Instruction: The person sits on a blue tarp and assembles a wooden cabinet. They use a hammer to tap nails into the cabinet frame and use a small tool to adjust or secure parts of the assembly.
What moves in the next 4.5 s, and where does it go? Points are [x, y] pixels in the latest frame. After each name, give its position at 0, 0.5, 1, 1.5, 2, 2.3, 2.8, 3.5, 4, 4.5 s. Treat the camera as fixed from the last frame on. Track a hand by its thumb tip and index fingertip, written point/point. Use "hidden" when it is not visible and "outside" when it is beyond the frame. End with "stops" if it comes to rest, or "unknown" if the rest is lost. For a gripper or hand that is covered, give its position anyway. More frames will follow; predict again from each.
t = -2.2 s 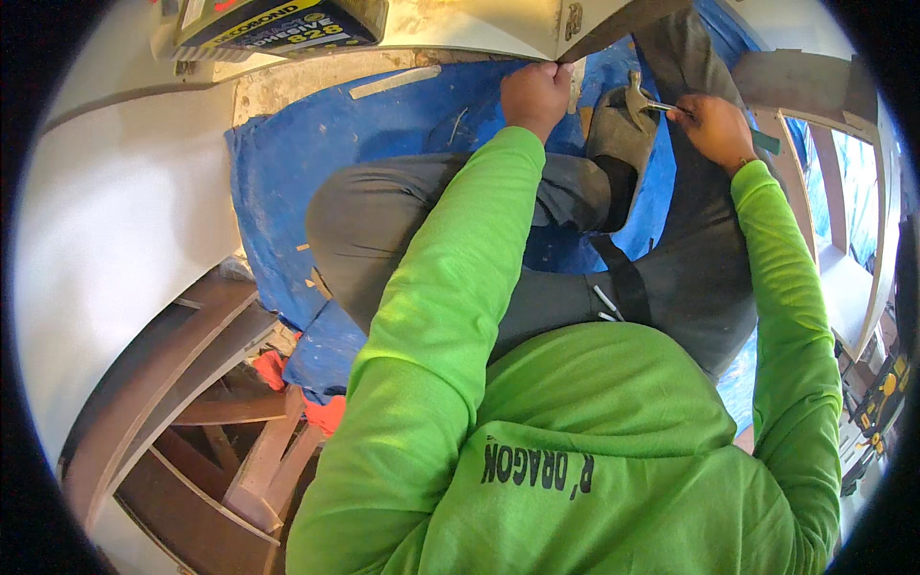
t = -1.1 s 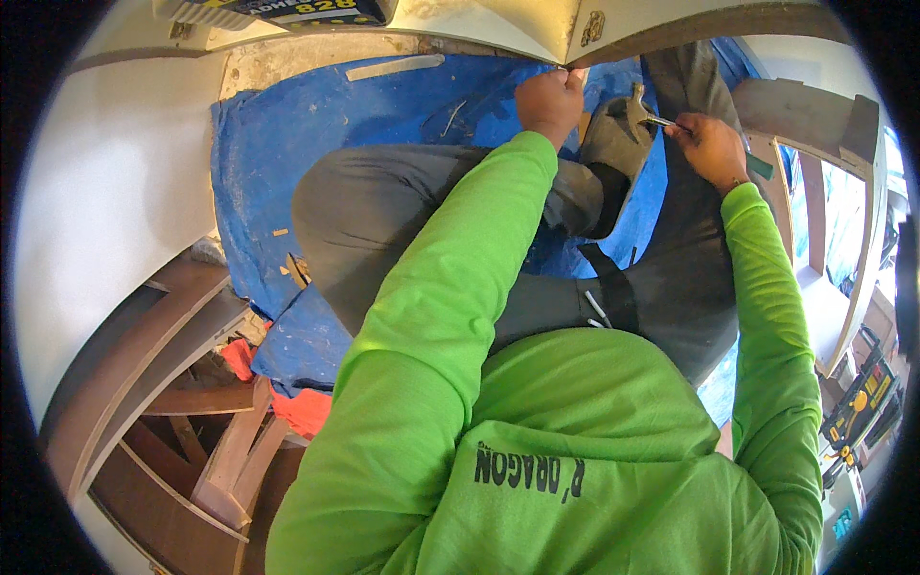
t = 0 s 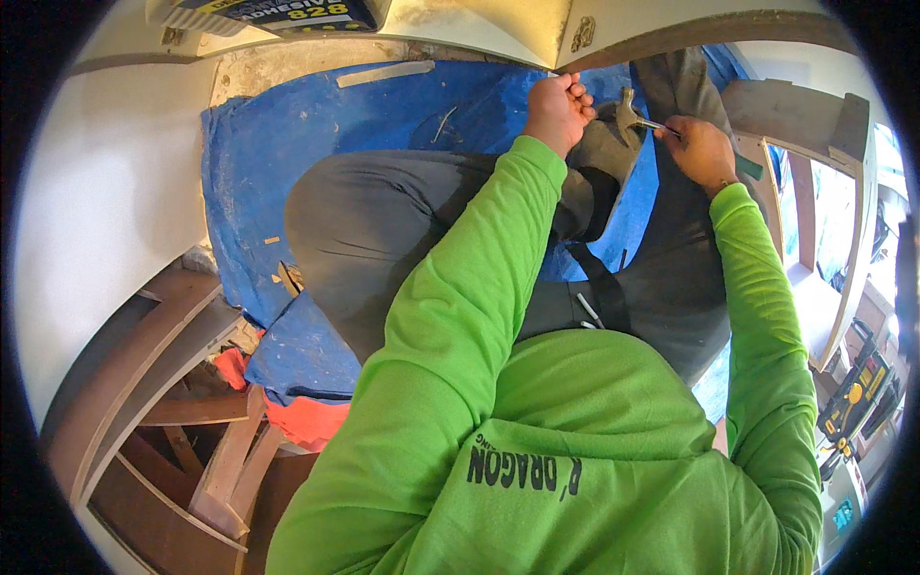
claw hammer with green grip: [678, 135] [678, 134] [678, 134] [678, 134] [676, 131] [677, 133] [695, 198] [776, 526] hidden hidden
left hand: [568, 74]/[574, 78] [573, 78]/[577, 88] [573, 77]/[565, 82] [566, 77]/[562, 85] [570, 75]/[563, 82] [564, 75]/[558, 82] [562, 104]/[553, 106] [673, 350]/[690, 298] unknown
right hand: [662, 132]/[669, 130] [662, 132]/[669, 131] [662, 131]/[669, 131] [663, 132]/[670, 132] [662, 130]/[669, 130] [661, 131]/[669, 131] [676, 186]/[679, 193] [708, 499]/[702, 458] [889, 269]/[889, 240] unknown

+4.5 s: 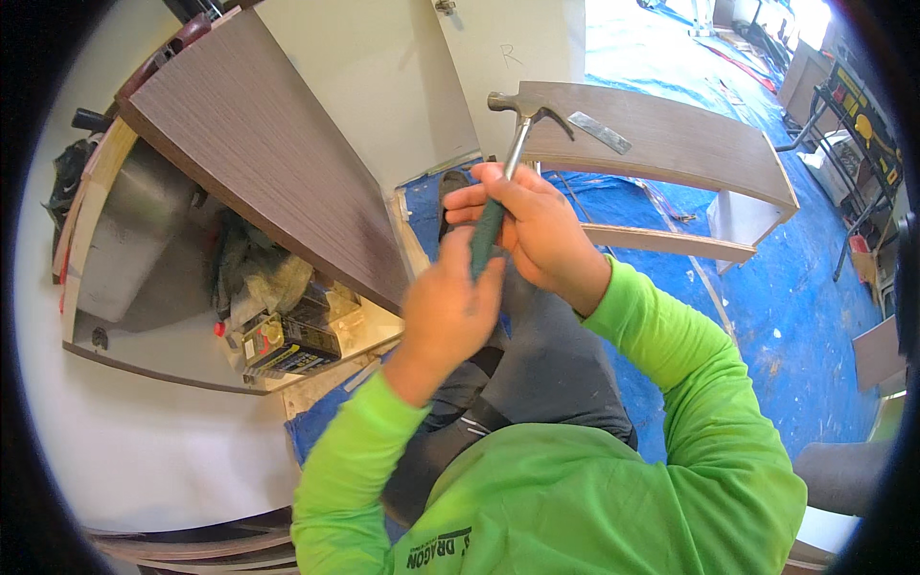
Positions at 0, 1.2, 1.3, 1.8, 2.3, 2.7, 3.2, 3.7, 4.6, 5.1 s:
claw hammer with green grip: [505, 180] [631, 119] stops
flat metal plane blade: [599, 132] [599, 132] [592, 126] [533, 212] [450, 307] [440, 326] [442, 329] [445, 329] [439, 322] [436, 319]
left hand: [502, 264]/[475, 232] [432, 390]/[427, 400] [430, 392]/[426, 401] [420, 394]/[420, 400] [420, 387]/[420, 384] [430, 378]/[432, 378] [431, 370]/[434, 371] [435, 365]/[436, 363] [438, 355]/[431, 348] [437, 353]/[431, 347]
right hand: [493, 172]/[473, 168] [605, 129]/[614, 123] [605, 126]/[616, 121] [558, 190]/[546, 185] [458, 282]/[443, 297] [441, 314]/[434, 320] [434, 320]/[437, 326] [435, 333]/[445, 327] [439, 319]/[436, 330] [430, 323]/[434, 324]

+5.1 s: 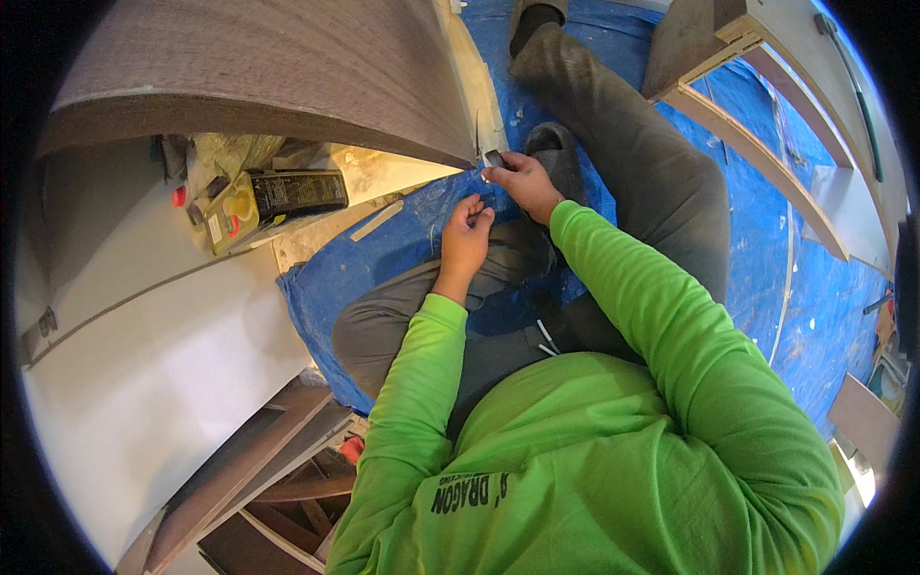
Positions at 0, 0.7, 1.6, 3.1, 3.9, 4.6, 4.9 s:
flat metal plane blade: [497, 167] [489, 173] [478, 179] stops
left hand: [489, 211]/[478, 198] [480, 205]/[466, 189] [498, 203]/[493, 204] [505, 207]/[502, 205] [506, 206]/[502, 204] [496, 200]/[481, 175] [502, 195]/[492, 175]
right hand: [484, 168]/[487, 167] [489, 177]/[490, 156] [477, 191]/[477, 164] stops

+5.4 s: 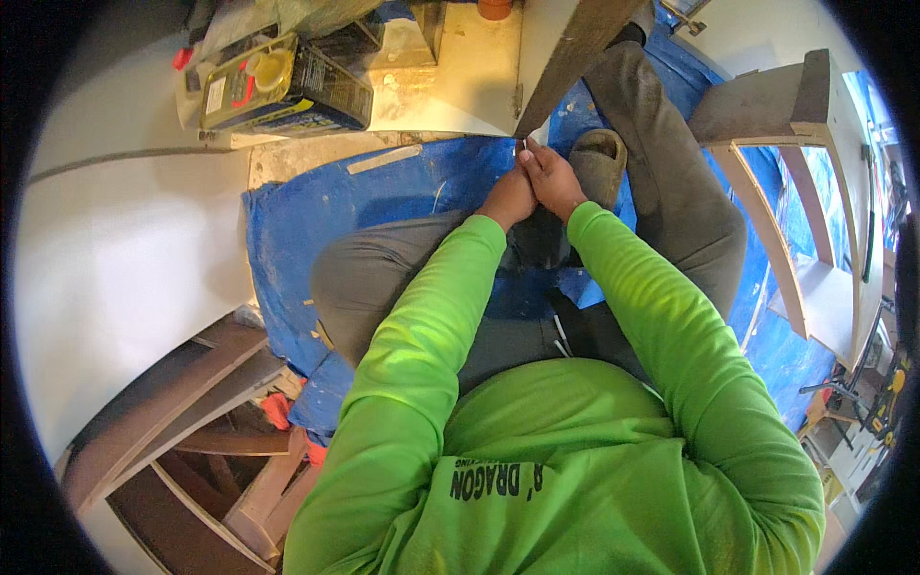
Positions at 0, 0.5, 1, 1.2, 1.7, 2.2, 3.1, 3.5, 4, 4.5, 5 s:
left hand: [542, 175]/[528, 146] [544, 176]/[536, 160] [544, 172]/[531, 151] [543, 175]/[532, 157] [539, 177]/[535, 157] [528, 182]/[524, 158] [536, 176]/[528, 158] [528, 180]/[521, 162] [533, 171]/[525, 149] [534, 169]/[523, 155] [529, 174]/[521, 164]

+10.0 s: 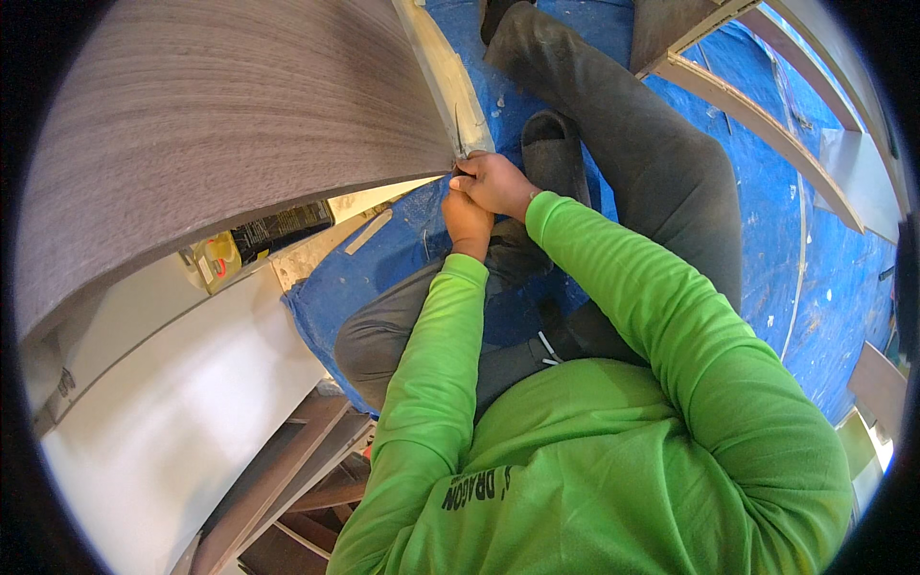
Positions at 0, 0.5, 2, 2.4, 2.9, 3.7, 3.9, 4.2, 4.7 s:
flat metal plane blade: [460, 171] [460, 171] [457, 163] [464, 181] [394, 244] [414, 218] [430, 223] [462, 221] [474, 156]
left hand: [487, 177]/[477, 177] [485, 177]/[476, 180] [482, 169]/[474, 173] [479, 186]/[471, 195] [382, 235]/[393, 220] [399, 212]/[411, 200] [414, 214]/[427, 204] [461, 220]/[461, 208] [362, 318]/[344, 301]
right hand: [453, 184]/[456, 170] [451, 182]/[458, 175] [452, 175]/[457, 165] [479, 180]/[474, 175] [453, 191]/[451, 167] [488, 198]/[479, 182] [471, 233]/[462, 203] [469, 249]/[458, 216] [486, 167]/[477, 145]

